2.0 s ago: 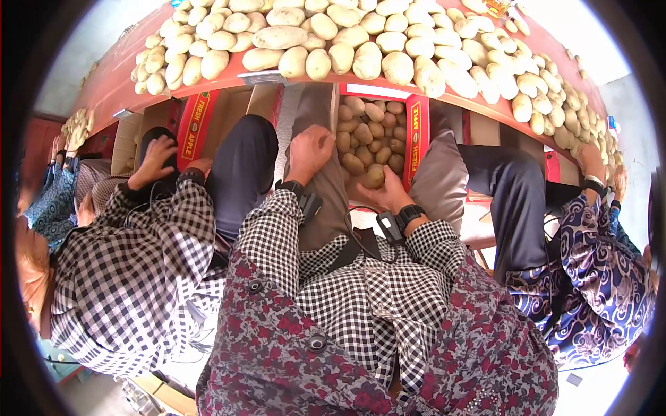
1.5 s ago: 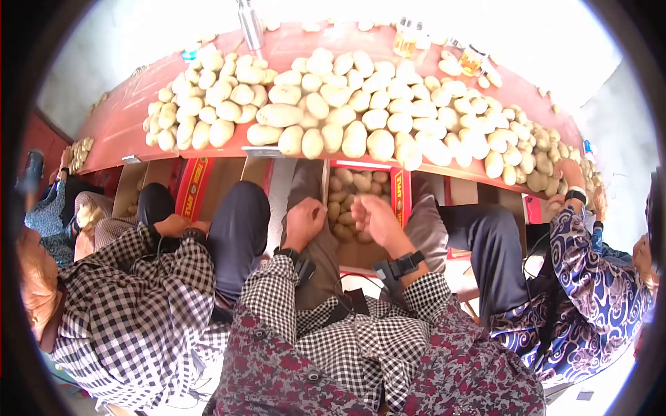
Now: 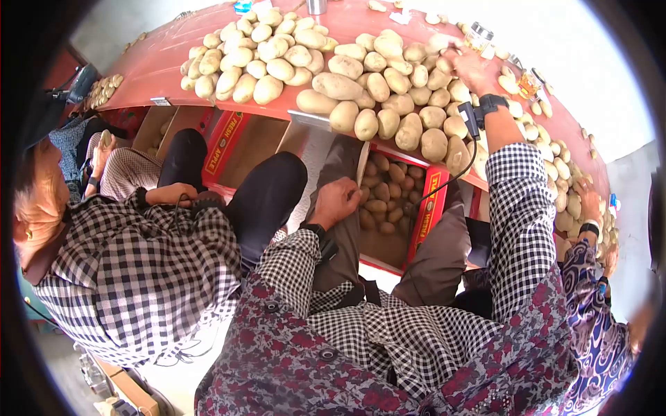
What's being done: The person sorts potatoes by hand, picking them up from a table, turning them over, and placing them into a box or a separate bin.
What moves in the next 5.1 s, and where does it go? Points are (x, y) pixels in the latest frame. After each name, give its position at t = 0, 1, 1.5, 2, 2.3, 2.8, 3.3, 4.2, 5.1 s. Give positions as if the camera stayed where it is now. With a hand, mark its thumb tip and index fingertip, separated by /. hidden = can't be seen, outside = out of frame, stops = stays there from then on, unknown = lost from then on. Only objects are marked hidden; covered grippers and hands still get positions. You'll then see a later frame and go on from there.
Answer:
pale potato: hidden hidden hidden hidden hidden (423, 69) (433, 95) hidden hidden
right hand: (443, 50)/(443, 43) (401, 209)/(388, 206) (412, 219)/(397, 220) (392, 194)/(384, 197) (403, 127)/(409, 121) (419, 76)/(425, 61) (445, 89)/(435, 82) (406, 191)/(402, 188) (389, 86)/(388, 72)

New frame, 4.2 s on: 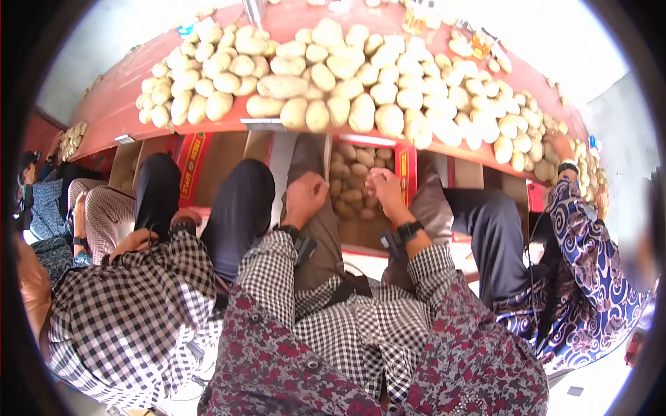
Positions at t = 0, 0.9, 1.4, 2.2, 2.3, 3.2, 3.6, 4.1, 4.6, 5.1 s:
oval potato: (341, 66) (336, 58) (357, 116) (383, 174) hidden hidden hidden hidden hidden hidden
oval potato: (323, 76) (323, 76) (323, 76) (323, 76) (323, 76) (312, 74) (341, 141) (363, 182) hidden hidden
right hand: (373, 174)/(368, 172) (330, 69)/(327, 56) (377, 100)/(349, 111) (385, 173)/(373, 178) (380, 166)/(370, 170) (315, 84)/(311, 70) (353, 127)/(326, 123) (377, 181)/(372, 183) (346, 139)/(338, 141) (324, 48)/(329, 21)

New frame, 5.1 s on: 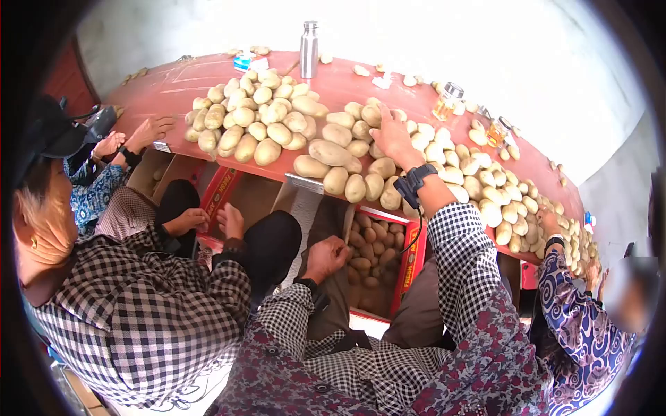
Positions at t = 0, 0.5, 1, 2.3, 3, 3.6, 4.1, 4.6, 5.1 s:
pale oval potato: (373, 115) (372, 116) (391, 143) hidden hidden hidden hidden hidden hidden
yellow potato: hidden hidden hidden hidden hidden (379, 124) (418, 211) hidden hidden
left hand: (347, 248)/(343, 247) (349, 249)/(345, 248) (348, 250)/(343, 249) (366, 260)/(365, 255) (380, 149)/(390, 131) (382, 139)/(391, 126) (415, 204)/(415, 193) (383, 237)/(382, 229) (402, 213)/(399, 215)
right hand: (373, 132)/(381, 106) (373, 129)/(375, 105) (400, 148)/(395, 132) (388, 286)/(383, 285) (388, 287)/(383, 286) (383, 284)/(378, 285) stops

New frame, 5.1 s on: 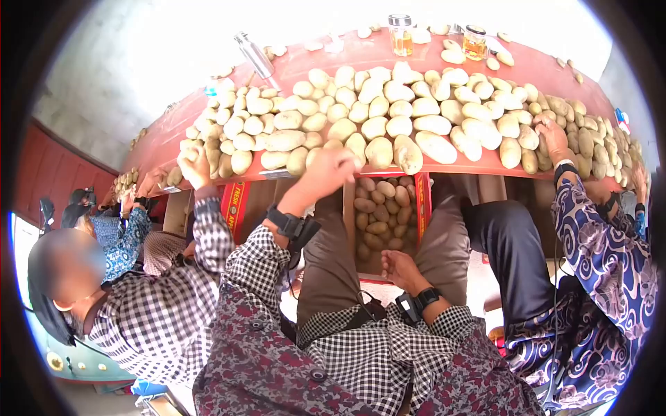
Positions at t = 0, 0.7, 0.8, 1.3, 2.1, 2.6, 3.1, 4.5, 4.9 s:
long potato: hidden (298, 102) (298, 101) (333, 130) hidden hidden hidden hidden hidden
large potato: hidden hidden hidden hidden hidden hidden hidden (295, 161) (385, 250)
left hand: (352, 165)/(352, 168) (308, 113)/(313, 99) (308, 112)/(313, 98) (312, 129)/(327, 128) (342, 193)/(345, 195) (324, 212)/(327, 213) (338, 233)/(334, 221) (338, 223)/(336, 221) (337, 222)/(334, 221)
right hand: (389, 251)/(383, 253) (382, 250)/(377, 252) (382, 251)/(376, 253) (386, 253)/(380, 255) (388, 252)/(383, 254) (390, 251)/(385, 253) (412, 204)/(406, 204) (293, 162)/(303, 153) (385, 239)/(382, 244)

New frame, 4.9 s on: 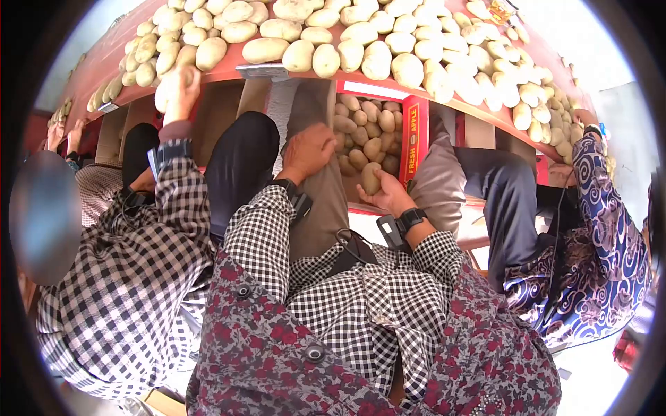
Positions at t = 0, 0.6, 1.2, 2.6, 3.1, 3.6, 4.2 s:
right hand: (375, 167)/(368, 171) (365, 169)/(361, 173) (340, 78)/(339, 76) (379, 170)/(366, 169) (379, 172)/(371, 171) (368, 173)/(363, 172) (367, 172)/(361, 172)

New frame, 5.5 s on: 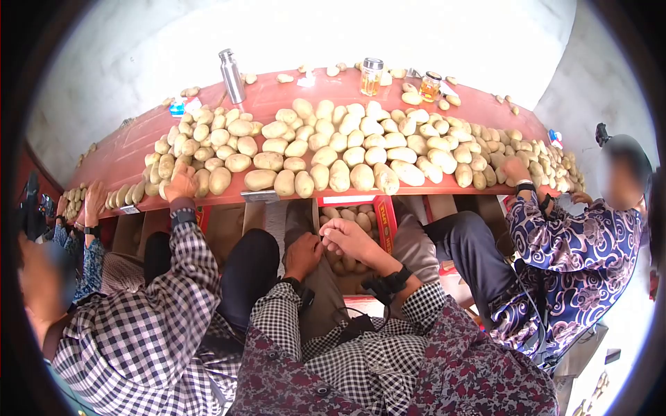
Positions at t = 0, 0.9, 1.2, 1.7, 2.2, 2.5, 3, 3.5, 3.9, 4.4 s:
pale oblong potato: hidden hidden hidden hidden hidden hidden (358, 122) (351, 214) hidden hidden
rounded yellow potato: hidden hidden hidden hidden hidden hidden hidden (356, 243) (357, 256) (354, 279)
right hand: (326, 231)/(322, 235) (311, 242)/(307, 240) (308, 191)/(305, 183) (347, 128)/(347, 106) (355, 131)/(355, 115) (354, 130)/(364, 114) (357, 129)/(365, 115) (360, 209)/(343, 218) (357, 240)/(354, 249) (355, 267)/(353, 272)

